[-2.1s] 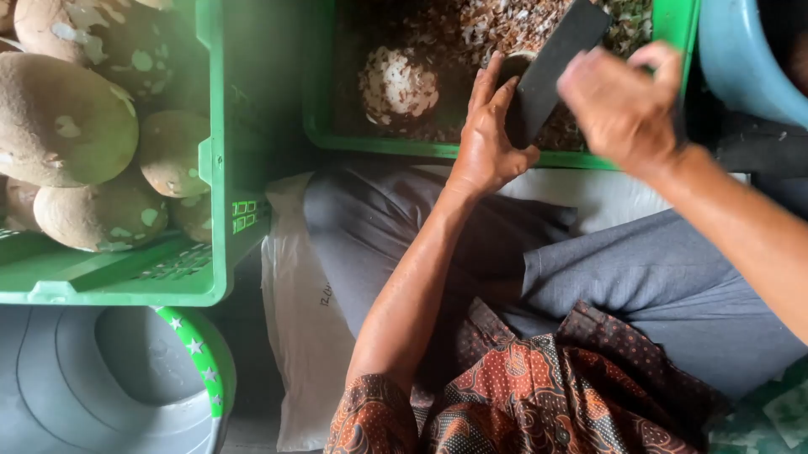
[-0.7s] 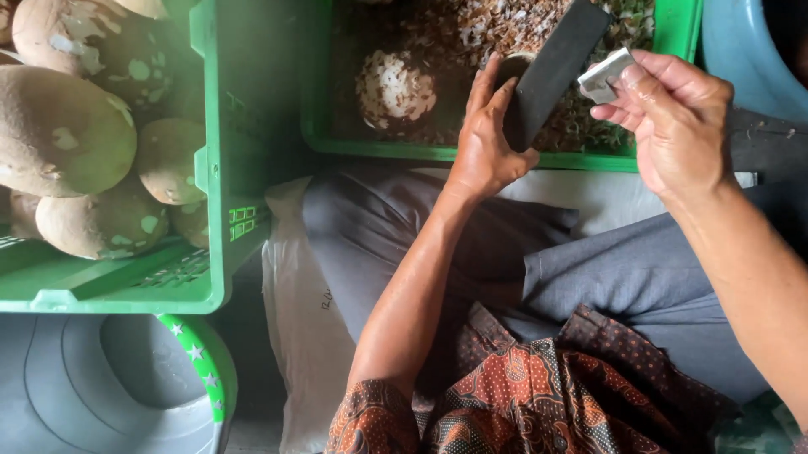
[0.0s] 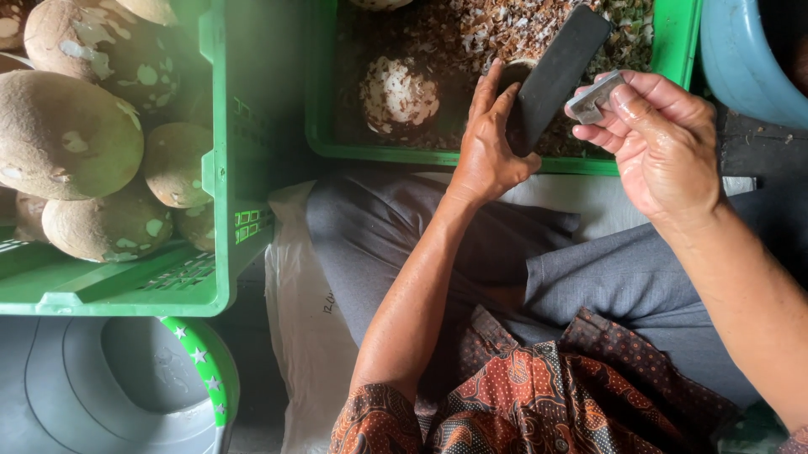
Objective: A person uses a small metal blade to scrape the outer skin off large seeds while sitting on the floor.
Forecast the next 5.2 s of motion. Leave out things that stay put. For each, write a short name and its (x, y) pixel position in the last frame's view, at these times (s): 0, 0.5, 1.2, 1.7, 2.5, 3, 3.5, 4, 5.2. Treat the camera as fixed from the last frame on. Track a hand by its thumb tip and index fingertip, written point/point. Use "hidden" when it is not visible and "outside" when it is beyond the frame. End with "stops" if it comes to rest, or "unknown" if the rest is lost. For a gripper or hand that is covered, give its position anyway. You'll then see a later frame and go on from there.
right hand: (624, 96)/(611, 83) (620, 101)/(611, 86) (566, 98)/(560, 100) (550, 130)/(538, 134) (553, 119)/(540, 122) (556, 104)/(542, 110) (555, 103)/(539, 103) (554, 94)/(540, 94) (544, 125)/(536, 131)

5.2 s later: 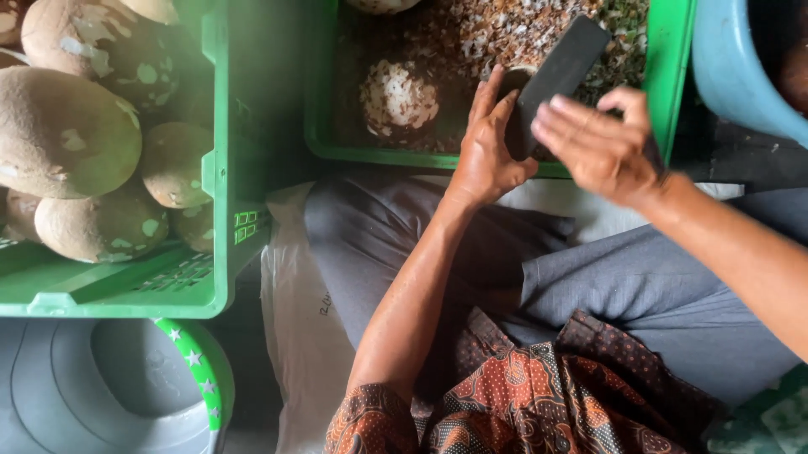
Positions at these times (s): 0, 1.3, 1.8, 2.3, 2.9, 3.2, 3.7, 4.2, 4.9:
small metal blade: hidden (599, 110) (588, 110) (579, 115) (574, 123) (574, 124) (576, 125) (575, 123) (582, 106)
dark rectangular sharpening stone: (555, 86) (572, 81) (574, 70) stops
left hand: (531, 163)/(521, 90) (548, 154)/(534, 79) (574, 135)/(563, 123) (570, 135)/(556, 129) (564, 125)/(554, 136) (563, 122)/(554, 137) (568, 125)/(553, 139) (557, 110)/(548, 131) (588, 139)/(571, 78)
right hand: (545, 128)/(537, 133) (627, 115)/(617, 104) (615, 116)/(600, 100) (602, 119)/(590, 107) (595, 130)/(588, 113) (595, 131)/(588, 116) (593, 133)/(585, 117) (600, 127)/(590, 115) (607, 128)/(605, 113)

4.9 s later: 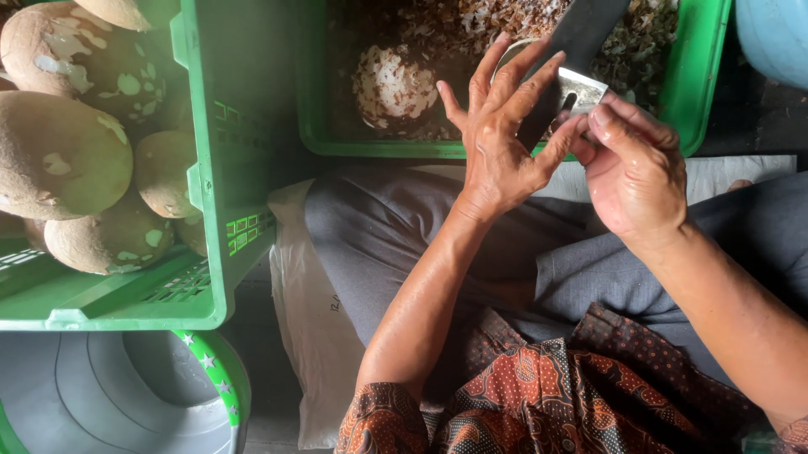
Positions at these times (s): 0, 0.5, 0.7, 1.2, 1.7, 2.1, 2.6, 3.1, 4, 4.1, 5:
small metal blade: (579, 93) (580, 101) (586, 111) (590, 121) (595, 128) (575, 98) (562, 92) (570, 86) (585, 76) (592, 70) (596, 91)
dark rectangular sharpening stone: (574, 47) (574, 47) (574, 47) (574, 47) (574, 47) (574, 47) (574, 47) (570, 50) (558, 54) (564, 49) (558, 76)
left hand: (589, 129)/(566, 60) (593, 141)/(578, 59) (598, 147)/(574, 54) (599, 155)/(585, 63) (601, 163)/(592, 67) (587, 131)/(547, 42) (586, 119)/(532, 37) (535, 132)/(517, 65) (569, 142)/(518, 91) (573, 138)/(521, 89) (567, 47)/(559, 38)
right hand: (608, 119)/(606, 102) (623, 103)/(606, 101) (615, 110)/(606, 105) (621, 105)/(580, 96) (627, 100)/(590, 93) (587, 125)/(584, 93) (575, 104)/(563, 90) (588, 89)/(581, 59) (592, 94)/(571, 83) (607, 90)/(580, 77) (591, 96)/(607, 55)

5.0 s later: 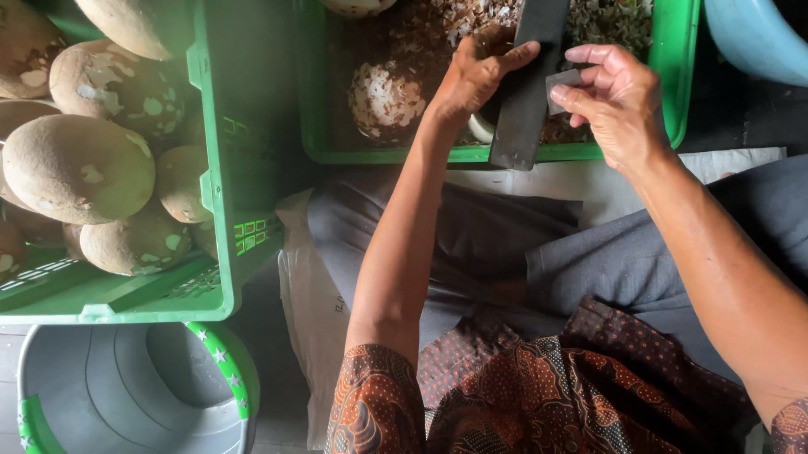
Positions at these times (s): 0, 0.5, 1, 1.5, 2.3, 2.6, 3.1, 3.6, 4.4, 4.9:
small metal blade: (563, 90) (563, 76) (544, 72) (532, 66) (543, 64) (553, 97) (529, 46) (521, 27) (522, 53) (545, 102)
dark rectangular sharpening stone: (530, 78) (526, 70) (513, 71) (504, 70) (509, 68) stops
left hand: (532, 51)/(529, 43) (505, 44)/(499, 38) (489, 17)/(495, 23) (477, 15)/(491, 22) (487, 11)/(492, 29) (485, 7)/(493, 23) (480, 16)/(488, 31) (483, 16)/(490, 33) (489, 11)/(493, 44) (488, 11)/(493, 30)
right hand: (558, 94)/(570, 56) (554, 85)/(567, 42) (537, 85)/(545, 47) (524, 76)/(527, 61) (534, 75)/(540, 55) (545, 110)/(549, 89) (521, 63)/(525, 43) (514, 41)/(514, 29) (508, 71)/(519, 48) (536, 116)/(546, 94)

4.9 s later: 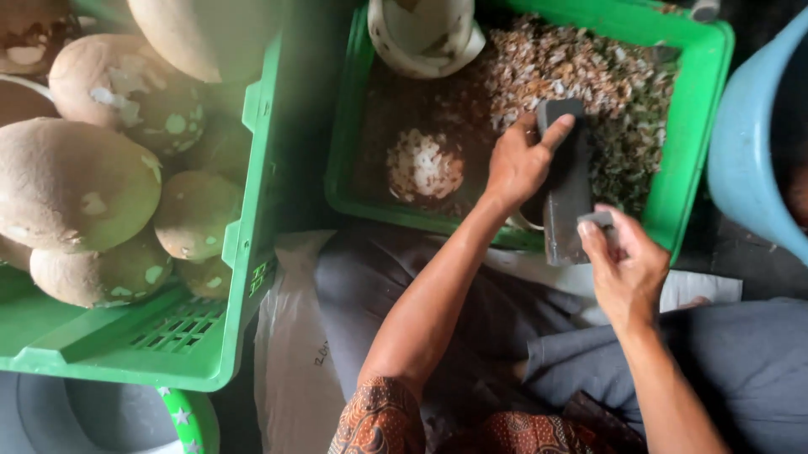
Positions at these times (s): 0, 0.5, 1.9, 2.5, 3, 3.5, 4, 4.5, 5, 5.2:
small metal blade: (596, 221) (590, 159) (603, 206) (602, 199) (607, 225) (598, 159) (596, 176) (604, 237) (606, 174) (608, 220)
dark rectangular sharpening stone: (566, 182) (567, 193) (572, 186) (574, 191) (571, 187) (573, 196) (569, 189) (570, 186) (575, 193) (576, 194)
left hand: (565, 125)/(551, 131) (561, 139)/(552, 143) (570, 126)/(558, 131) (576, 124)/(559, 147) (570, 127)/(554, 142) (576, 132)/(561, 150) (572, 121)/(556, 142) (570, 122)/(553, 143) (579, 129)/(561, 147) (579, 127)/(560, 146)
right hand: (586, 233)/(596, 212) (581, 168)/(588, 151) (593, 220)/(604, 197) (585, 216)/(598, 195) (597, 238)/(607, 215) (582, 169)/(593, 153) (583, 192)/(597, 173) (594, 246)/(603, 226) (589, 185)/(598, 171) (591, 233)/(604, 213)

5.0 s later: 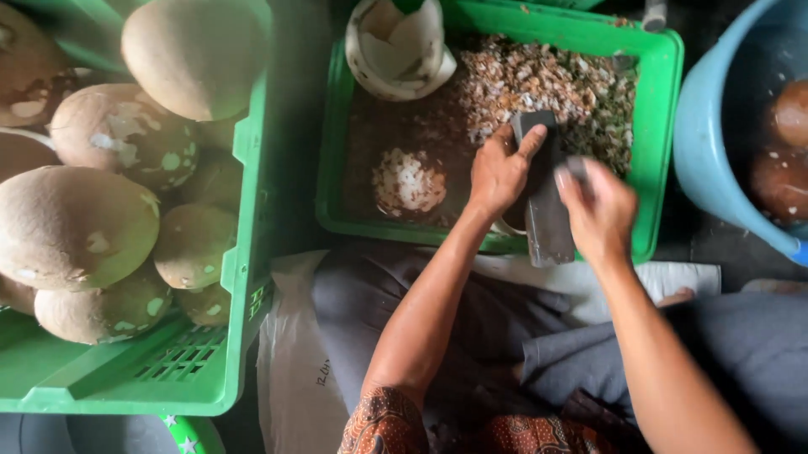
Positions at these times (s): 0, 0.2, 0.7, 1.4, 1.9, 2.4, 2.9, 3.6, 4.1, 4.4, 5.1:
small metal blade: (571, 169) (576, 212) (570, 201) (564, 213) (558, 146) (563, 197) (563, 190) (626, 217) (626, 232) (623, 231) (604, 227)
left hand: (542, 127)/(528, 146) (541, 125)/(527, 144) (541, 125)/(526, 147) (535, 121)/(523, 144) (539, 131)/(529, 150) (533, 131)/(526, 149) (531, 126)/(524, 146) (531, 132)/(526, 144) (531, 131)/(527, 140) (527, 131)/(523, 141) (521, 130)/(517, 140)
right hand: (556, 180)/(564, 166) (561, 225)/(571, 206) (555, 215)/(566, 199) (553, 224)/(563, 204) (545, 158)/(555, 144) (549, 211)/(562, 194) (549, 202)/(560, 188) (630, 208)/(621, 218) (624, 229)/(625, 235) (617, 219)/(625, 234) (599, 215)/(608, 230)

